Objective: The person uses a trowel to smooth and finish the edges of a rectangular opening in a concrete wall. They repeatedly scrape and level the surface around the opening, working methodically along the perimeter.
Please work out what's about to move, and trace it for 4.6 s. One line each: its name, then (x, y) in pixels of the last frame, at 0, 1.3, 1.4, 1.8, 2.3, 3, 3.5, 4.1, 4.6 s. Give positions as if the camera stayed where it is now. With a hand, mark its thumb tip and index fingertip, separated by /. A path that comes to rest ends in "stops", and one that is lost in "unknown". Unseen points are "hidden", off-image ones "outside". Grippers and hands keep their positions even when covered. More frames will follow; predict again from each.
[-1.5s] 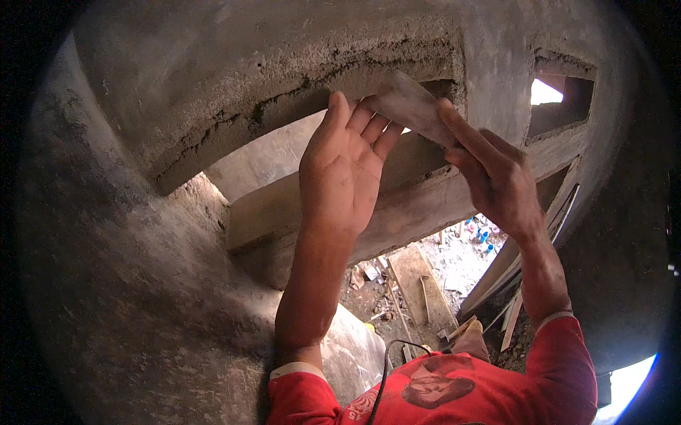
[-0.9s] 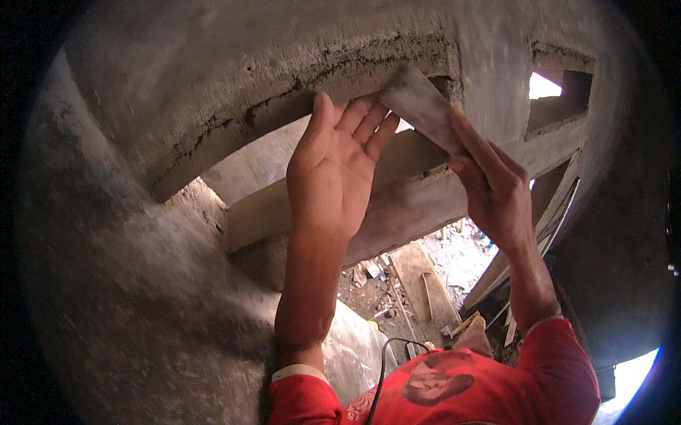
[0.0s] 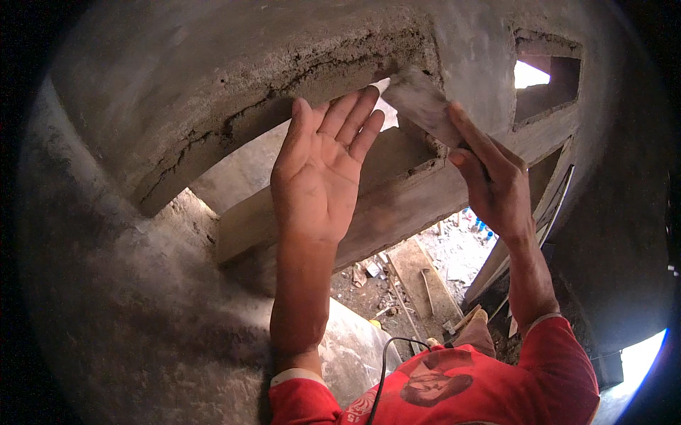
metal trowel: (428, 110) (378, 104) (398, 110) (370, 104) (355, 99) (391, 98) (400, 114) (337, 105) (372, 112)
left hand: (288, 101)/(342, 91) (284, 103)/(337, 90) (285, 102)/(337, 88) (284, 104)/(334, 86) (279, 107)/(329, 87) (271, 113)/(318, 96) (266, 118)/(317, 98) (261, 121)/(309, 103) (258, 125)/(304, 104)
right hand: (445, 150)/(446, 102) (419, 152)/(410, 95) (427, 157)/(420, 101) (411, 149)/(400, 95) (407, 149)/(395, 96) (422, 140)/(409, 84) (434, 159)/(422, 109) (400, 155)/(382, 103) (408, 161)/(387, 109)

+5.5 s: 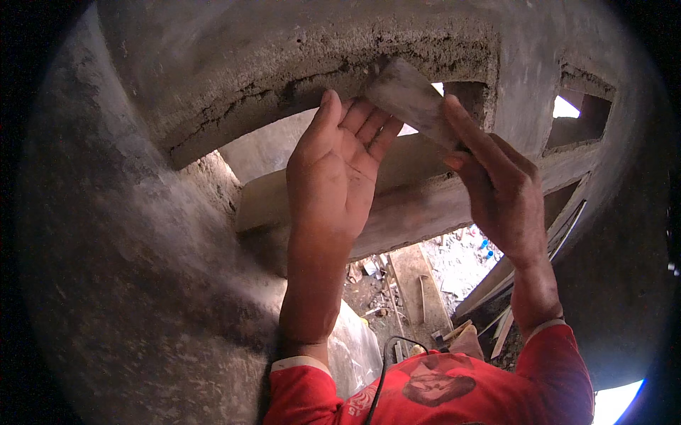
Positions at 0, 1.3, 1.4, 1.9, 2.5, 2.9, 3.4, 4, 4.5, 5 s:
metal trowel: (417, 104) (394, 116) (416, 125) (381, 103) (407, 120) (360, 105) (393, 120) (381, 116) (355, 112) (380, 119)
left hand: (323, 89)/(369, 85) (282, 118)/(331, 102) (282, 118)/(331, 102) (269, 119)/(318, 98) (268, 118)/(318, 96) (266, 120)/(314, 98) (256, 131)/(300, 106) (253, 129)/(293, 108) (249, 131)/(294, 111) (247, 130)/(298, 108)
right hand: (460, 162)/(454, 107) (440, 172)/(431, 118) (442, 173)/(435, 121) (435, 160)/(422, 111) (438, 167)/(429, 116) (422, 164)/(407, 115) (425, 169)/(414, 119) (417, 170)/(405, 120) (414, 164)/(392, 115) (416, 168)/(410, 114)

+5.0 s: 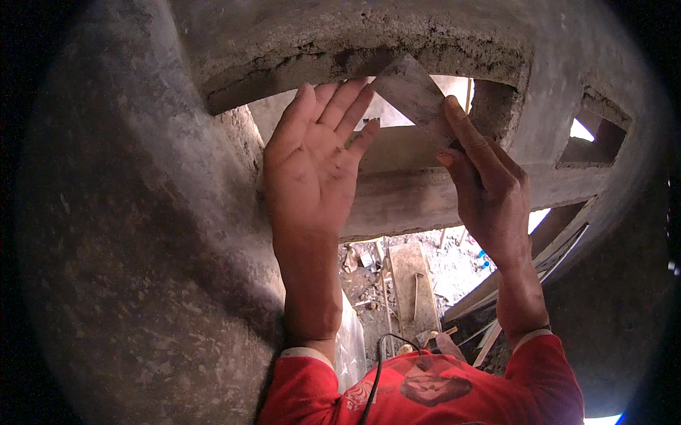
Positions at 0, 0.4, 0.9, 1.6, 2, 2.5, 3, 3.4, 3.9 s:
metal trowel: (419, 101) (404, 104) (353, 96) (353, 96) (365, 117) (365, 119) (361, 109) (350, 107) (354, 106)
left hand: (297, 85)/(344, 78) (280, 94)/(320, 79) (264, 101)/(303, 81) (252, 100)/(299, 74) (268, 106)/(294, 87) (329, 106)/(332, 84) (350, 106)/(345, 91) (337, 104)/(334, 93) (339, 101)/(346, 99)
right hand: (445, 152)/(448, 101) (437, 159)/(434, 109) (407, 151)/(397, 96) (394, 146)/(380, 96) (386, 165)/(391, 135) (389, 174)/(387, 133) (395, 171)/(392, 129) (394, 165)/(389, 122) (393, 163)/(388, 119)

